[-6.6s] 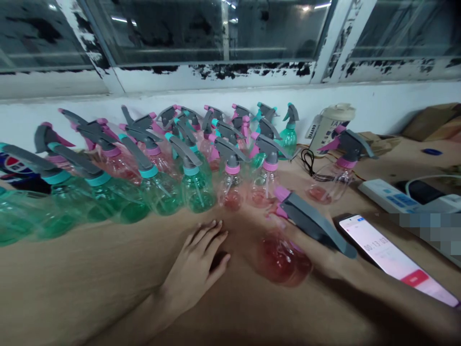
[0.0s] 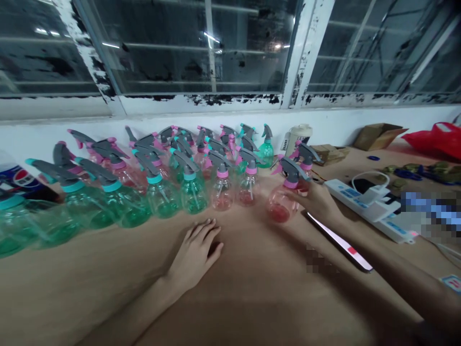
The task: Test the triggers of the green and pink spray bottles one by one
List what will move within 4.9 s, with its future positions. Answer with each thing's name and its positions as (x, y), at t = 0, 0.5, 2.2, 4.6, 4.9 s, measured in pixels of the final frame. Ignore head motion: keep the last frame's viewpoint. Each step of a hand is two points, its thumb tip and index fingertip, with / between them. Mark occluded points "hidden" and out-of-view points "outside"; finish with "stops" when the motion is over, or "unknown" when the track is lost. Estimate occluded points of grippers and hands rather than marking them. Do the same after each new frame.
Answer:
pink spray bottle with grey head: (286, 193) hidden (274, 175) stops
pink spray bottle with grey head: (304, 165) (304, 165) (300, 213) hidden (246, 194)

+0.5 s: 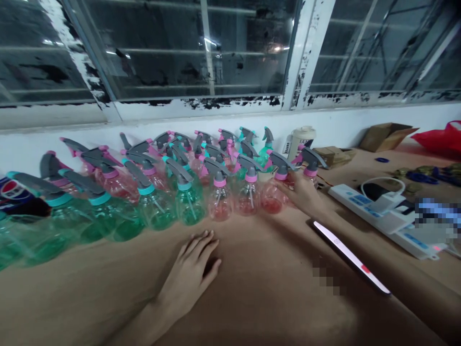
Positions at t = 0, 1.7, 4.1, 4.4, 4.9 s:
pink spray bottle with grey head: (308, 170) (309, 238) hidden (242, 219) (245, 218)

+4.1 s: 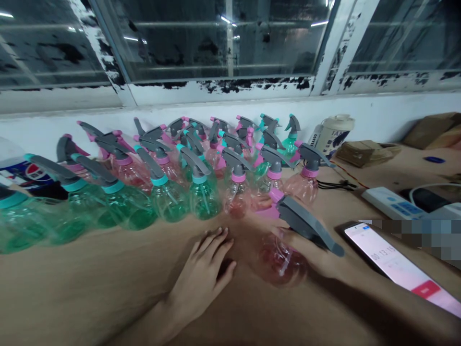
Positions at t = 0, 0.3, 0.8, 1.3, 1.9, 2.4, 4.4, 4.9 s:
pink spray bottle with grey head: hidden (289, 241) (293, 243) (292, 243) (292, 243) (292, 244) (291, 244) (295, 250)

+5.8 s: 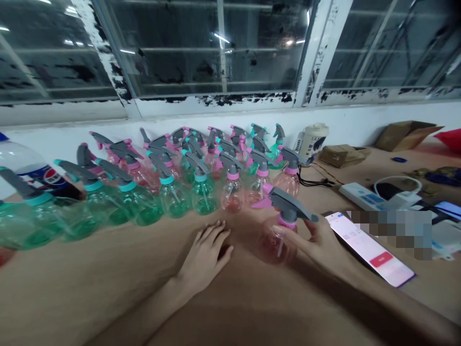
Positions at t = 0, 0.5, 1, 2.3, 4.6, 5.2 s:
pink spray bottle with grey head: (281, 230) (309, 200) (329, 179) (316, 179) stops
green spray bottle with grey head: (21, 227) (21, 227) (21, 227) (21, 227) (123, 272) (266, 255)
left hand: (229, 247)/(231, 232) (230, 246)/(231, 232) (229, 247)/(230, 232) (228, 246)/(230, 232) (129, 315)/(111, 269) (284, 295)/(263, 243)

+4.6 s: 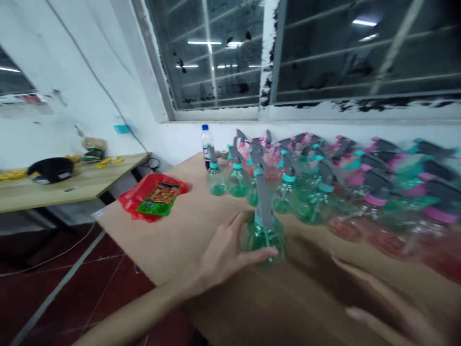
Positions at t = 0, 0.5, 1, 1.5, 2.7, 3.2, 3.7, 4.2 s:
green spray bottle with grey head: (265, 223) (450, 314) outside outside outside outside outside outside
left hand: (276, 253)/(262, 216) outside/(435, 294) (413, 328)/(415, 287) (353, 271)/(366, 259) (349, 272)/(357, 258) stops

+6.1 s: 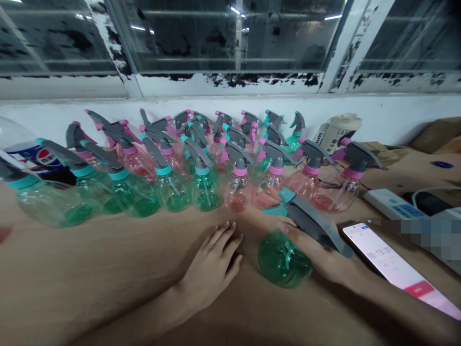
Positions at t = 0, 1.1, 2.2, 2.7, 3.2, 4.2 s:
green spray bottle with grey head: hidden (292, 242) (293, 244) (292, 245) (294, 246) (239, 293)
left hand: (238, 257)/(243, 237) (239, 256)/(242, 236) (238, 256)/(243, 237) (238, 256)/(243, 236) (238, 255)/(243, 237) (261, 338)/(246, 270)

